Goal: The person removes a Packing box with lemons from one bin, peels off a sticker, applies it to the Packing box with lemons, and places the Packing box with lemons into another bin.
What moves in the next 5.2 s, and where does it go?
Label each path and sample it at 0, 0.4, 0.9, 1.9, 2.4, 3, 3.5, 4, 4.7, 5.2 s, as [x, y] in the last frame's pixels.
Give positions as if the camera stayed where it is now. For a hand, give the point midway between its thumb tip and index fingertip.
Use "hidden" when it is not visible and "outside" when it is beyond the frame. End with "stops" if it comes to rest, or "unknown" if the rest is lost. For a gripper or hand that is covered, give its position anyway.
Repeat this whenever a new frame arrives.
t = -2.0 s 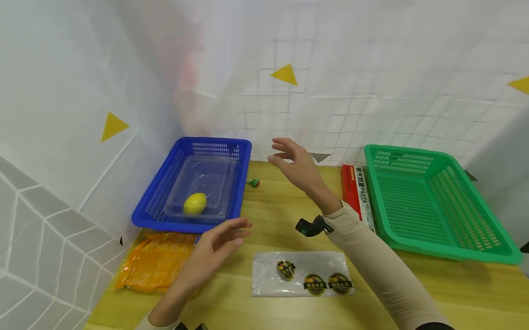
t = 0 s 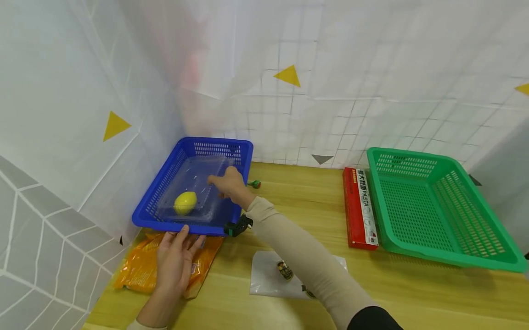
clear plastic box with a lemon inside: [196, 188] [194, 181] [198, 174] [223, 169] [239, 168] [259, 171] [275, 178] [288, 190] [289, 205] [289, 205]
left hand: [192, 223] [192, 226] [191, 223] [191, 224] [191, 222] [191, 223] [191, 223] [191, 222] [192, 225] [247, 244]
right hand: [220, 179] [223, 176] [227, 166] [262, 151] [277, 151] [298, 157] [313, 166] [323, 181] [324, 199] [333, 181]

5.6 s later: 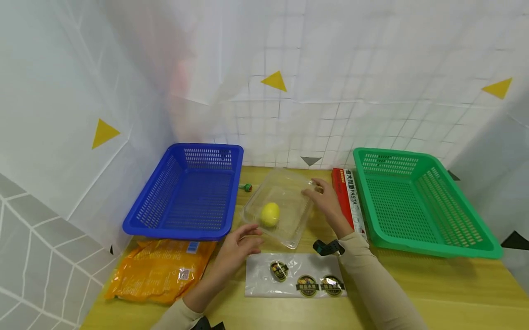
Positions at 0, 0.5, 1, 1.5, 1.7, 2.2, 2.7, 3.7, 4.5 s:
clear plastic box with a lemon inside: [280, 207] [287, 209] [291, 211] stops
round black and gold sticker: [279, 270] [279, 270] [279, 270] [279, 270] [279, 270] [279, 270] [279, 270] [286, 234] [288, 200]
left hand: [265, 233] [263, 224] [263, 222] [261, 223] [257, 226] [265, 259] [281, 269] [284, 235] [288, 200]
right hand: [312, 185] [321, 195] [326, 208] [330, 213] [333, 211] [296, 256] [290, 262] [298, 233] [302, 202]

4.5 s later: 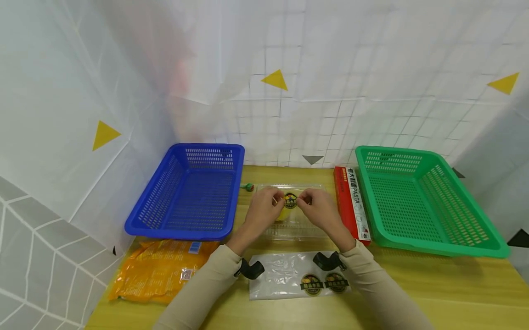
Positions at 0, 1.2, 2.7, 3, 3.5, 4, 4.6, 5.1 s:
left hand: [289, 199] [294, 201] [274, 199] [274, 203] [274, 205] [274, 203] [273, 202] [265, 200]
right hand: [304, 201] [300, 197] [323, 195] [328, 200] [327, 202] [327, 203] [328, 202] [333, 202]

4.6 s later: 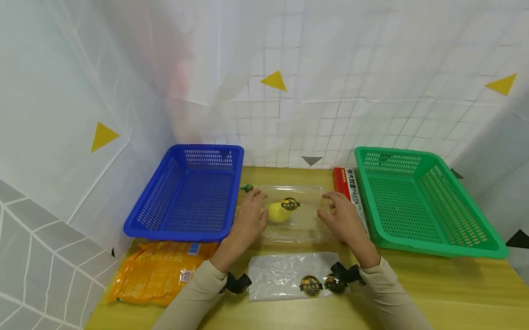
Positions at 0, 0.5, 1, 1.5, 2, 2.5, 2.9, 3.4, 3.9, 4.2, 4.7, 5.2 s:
clear plastic box with a lemon inside: [293, 214] [294, 214] [298, 213] [302, 214] [308, 222] [312, 216] [321, 207] [335, 201] [355, 194] [364, 192] [376, 196] [391, 194]
round black and gold sticker: [290, 204] [292, 205] [295, 202] [299, 202] [305, 211] [306, 203] [313, 194] [327, 188] [350, 181] [357, 179] [368, 183] [387, 181]
left hand: [272, 203] [264, 201] [269, 205] [268, 200] [275, 200] [278, 198] [285, 191] [297, 186] [320, 180] [328, 175] [332, 186] [355, 188]
right hand: [327, 203] [333, 203] [337, 202] [343, 195] [347, 194] [399, 194] [480, 213] [514, 243] [507, 246] [504, 247] stops

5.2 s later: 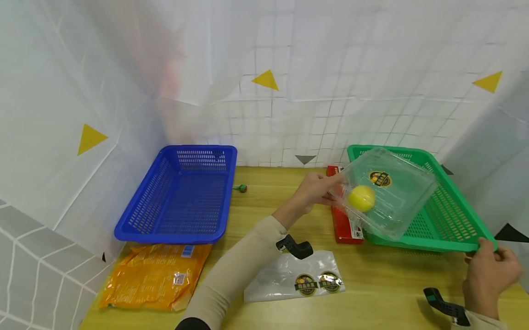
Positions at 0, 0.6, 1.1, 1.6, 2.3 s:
clear plastic box with a lemon inside: [384, 192] [407, 187] [414, 185] [405, 191] [408, 194]
round black and gold sticker: [380, 179] [406, 173] [408, 172] [401, 179] [409, 186]
left hand: [349, 186] [377, 189] [393, 191] [394, 193] [405, 197]

